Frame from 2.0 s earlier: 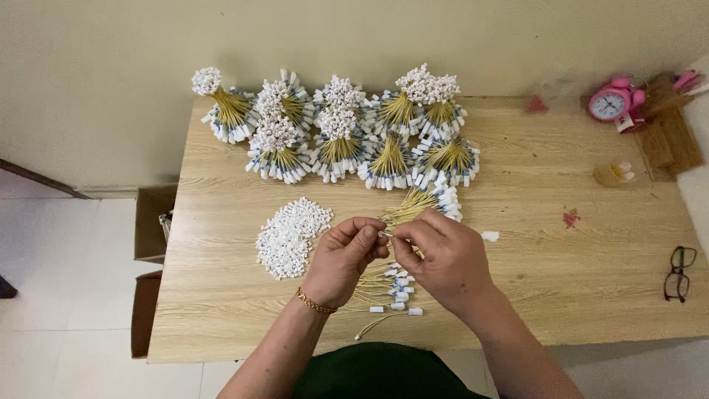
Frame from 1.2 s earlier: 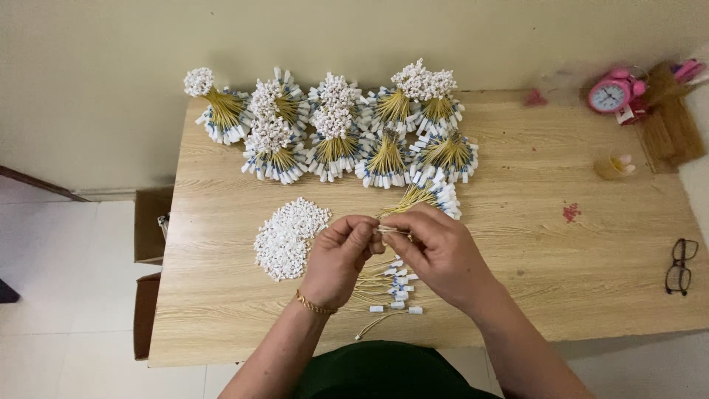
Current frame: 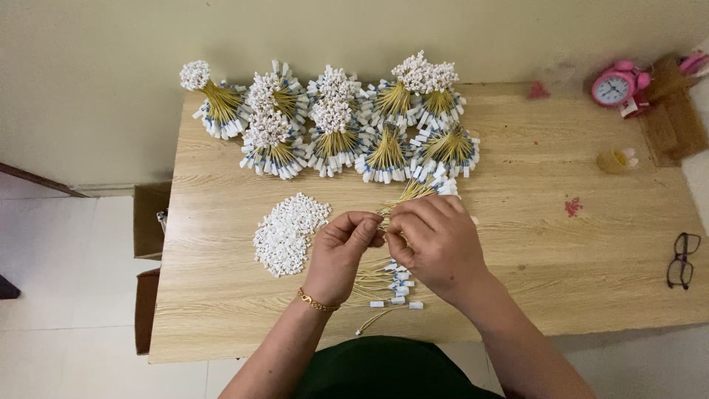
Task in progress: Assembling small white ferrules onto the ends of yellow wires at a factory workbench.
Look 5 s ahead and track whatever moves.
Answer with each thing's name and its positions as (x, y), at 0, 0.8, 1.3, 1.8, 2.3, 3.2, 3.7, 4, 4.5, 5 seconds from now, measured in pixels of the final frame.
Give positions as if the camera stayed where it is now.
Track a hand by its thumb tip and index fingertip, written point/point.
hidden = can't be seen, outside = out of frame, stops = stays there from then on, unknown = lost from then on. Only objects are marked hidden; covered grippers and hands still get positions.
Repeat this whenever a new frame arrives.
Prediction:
yellow wire with white connector: (427, 226) (373, 263) hidden hidden hidden hidden hidden hidden hidden hidden
yellow wire with white connector: hidden hidden (413, 239) (412, 225) (403, 223) (392, 241) (415, 251) (420, 231) (431, 243) (434, 241)
small white ferrule: hidden hidden hidden hidden hidden hidden hidden (362, 218) (387, 233) (389, 232)
left hand: (372, 221)/(378, 218) (350, 251)/(346, 253) (352, 259)/(350, 253) (413, 225)/(417, 222) (361, 227)/(365, 229) (356, 242)/(353, 236) (332, 224)/(328, 223) (364, 224)/(359, 217) (382, 235)/(387, 226) (383, 233)/(390, 224)
right hand: (393, 224)/(396, 234) (436, 250)/(437, 245) (422, 250)/(426, 243) (422, 225)/(421, 226) (440, 227)/(445, 211) (399, 244)/(400, 248) (396, 248)/(395, 245) (397, 234)/(398, 227) (407, 238)/(406, 241) (411, 237)/(406, 237)

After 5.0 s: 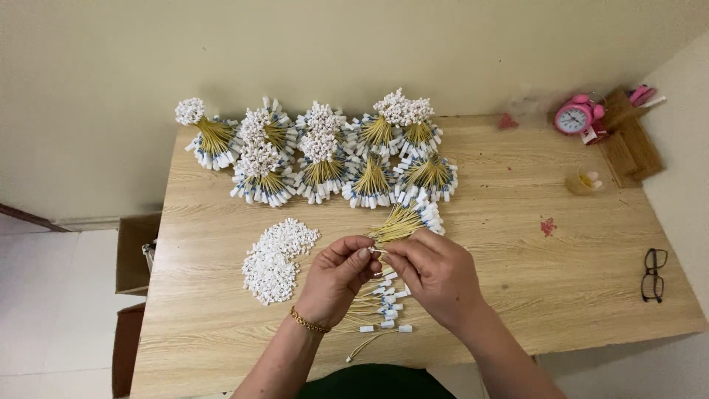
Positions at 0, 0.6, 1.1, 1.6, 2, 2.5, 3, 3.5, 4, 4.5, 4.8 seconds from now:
yellow wire with white connector: (412, 256) (410, 257) (413, 248) (406, 253) (408, 245) (417, 246) (413, 248) (414, 265) (367, 297) hidden hidden
left hand: (366, 252)/(372, 244) (367, 253)/(372, 243) (369, 255)/(373, 248) (360, 251)/(364, 244) (361, 252)/(367, 244) (363, 252)/(368, 245) (364, 253)/(369, 246) (368, 261)/(372, 255) (334, 307)/(332, 303) (379, 329)/(370, 279) (370, 327)/(369, 296)
right hand: (389, 251)/(384, 251) (388, 251)/(388, 255) (380, 250)/(377, 254) (379, 258)/(374, 256) (383, 253)/(383, 252) (384, 249)/(386, 258) (382, 251)/(386, 255) (376, 260)/(382, 264) (418, 282)/(416, 275) (420, 256)/(423, 248) (421, 255)/(426, 245)

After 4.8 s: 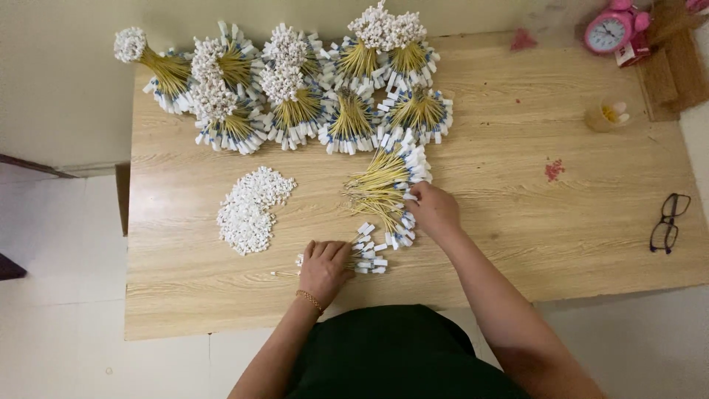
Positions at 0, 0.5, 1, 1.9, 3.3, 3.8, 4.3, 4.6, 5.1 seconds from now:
bunch of yellow wires with ferrules: (346, 257) (334, 254) (332, 259) (335, 253) (505, 195) stops
yellow wire with white connector: hidden hidden hidden hidden hidden (383, 212) (374, 210) (359, 203) (362, 167)
left hand: (352, 276)/(351, 245) (299, 275)/(294, 267) (292, 282)/(288, 278) (318, 271)/(317, 265) (321, 262)/(324, 248) (328, 266)/(332, 259) (346, 237)/(339, 216) (348, 220)/(342, 192) (364, 172)/(365, 164)
right hand: (405, 204)/(412, 194) (361, 277)/(344, 239) (360, 276)/(345, 240) (344, 279)/(329, 241) (451, 176)/(454, 163) (390, 225)/(394, 223) (383, 213)/(386, 206) (366, 211)/(369, 191) (395, 181)/(354, 139)

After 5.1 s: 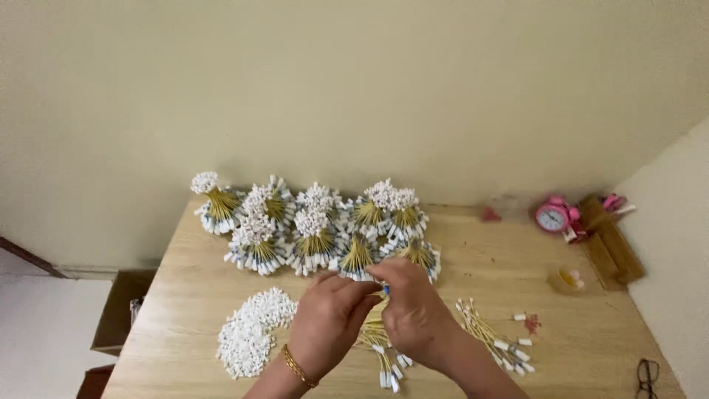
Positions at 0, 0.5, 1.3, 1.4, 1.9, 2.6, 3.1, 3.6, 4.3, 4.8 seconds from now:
yellow wire with white connector: (377, 292) (354, 285) (356, 278) (356, 282) (351, 318) (370, 320) (376, 318) (368, 290) (375, 293) (377, 287)
small white ferrule: hidden hidden hidden hidden hidden hidden hidden (326, 283) (331, 292) (331, 296)
left hand: (378, 295)/(379, 289) (370, 307)/(375, 268) (322, 285)/(326, 288) (334, 286)/(334, 287) (316, 315)/(318, 321) (304, 313)/(306, 307) (302, 306)/(296, 305) (321, 283)/(328, 281) (324, 298)/(326, 289) (327, 303)/(329, 290)
right hand: (400, 307)/(373, 270) (377, 283)/(369, 271) (381, 272)/(382, 245) (354, 288)/(346, 271) (322, 318)/(320, 314) (359, 319)/(356, 316) (356, 315)/(354, 312) (345, 289)/(342, 287) (346, 296)/(343, 294) (342, 294)/(342, 296)

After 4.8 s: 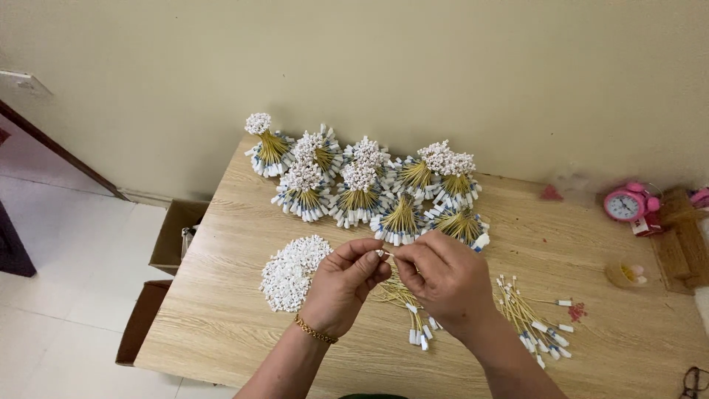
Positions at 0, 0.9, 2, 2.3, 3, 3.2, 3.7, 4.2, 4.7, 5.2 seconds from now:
yellow wire with white connector: (432, 250) (435, 254) (425, 254) (418, 254) (418, 246) (419, 241) (424, 241) (436, 257) (367, 340) (371, 340)
yellow wire with white connector: hidden hidden hidden hidden hidden hidden hidden hidden (399, 301) (396, 274)
small white ferrule: (380, 253) (381, 258) (381, 259) (373, 252) (374, 252) (374, 252) (378, 254) (382, 263) (335, 330) (336, 330)
left hand: (375, 259)/(378, 246) (376, 262)/(378, 250) (375, 264)/(376, 254) (367, 257)/(370, 249) (370, 257)/(372, 250) (370, 257)/(371, 248) (373, 259)/(376, 251) (377, 266)/(378, 259) (332, 333)/(333, 328) (392, 280)/(392, 263)
right hand: (398, 252)/(398, 254) (396, 255)/(397, 253) (387, 263)/(386, 254) (391, 271)/(387, 259) (389, 264)/(397, 259) (390, 260)/(393, 254) (394, 253)/(396, 258) (390, 254)/(395, 266) (407, 315)/(413, 308) (405, 277)/(407, 273)

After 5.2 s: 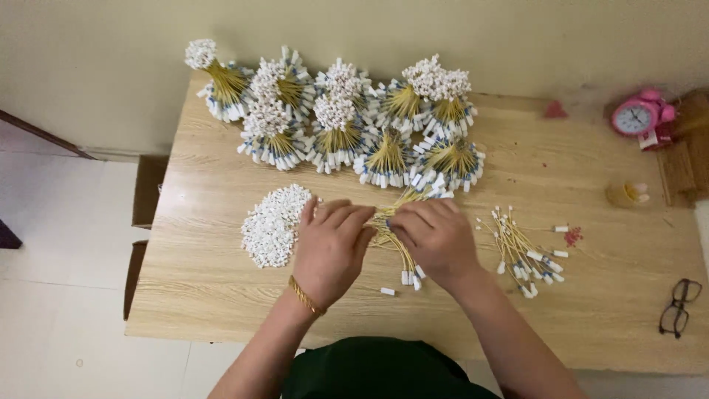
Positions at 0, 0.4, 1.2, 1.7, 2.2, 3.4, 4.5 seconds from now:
yellow wire with white connector: (379, 223) (384, 225) (397, 228) (390, 231) (401, 230) (405, 218) (402, 227)
left hand: (375, 230)/(374, 211) (341, 238)/(346, 241) (336, 216)/(352, 223) (350, 230)/(353, 230) (324, 240)/(324, 233) (352, 213)/(357, 200) (347, 221)/(360, 214)
right hand: (390, 224)/(391, 220) (420, 219)/(422, 215) (368, 229)/(367, 231) (362, 232)/(357, 228) (384, 231)/(382, 231) (380, 221)/(379, 225) (372, 226)/(376, 232)

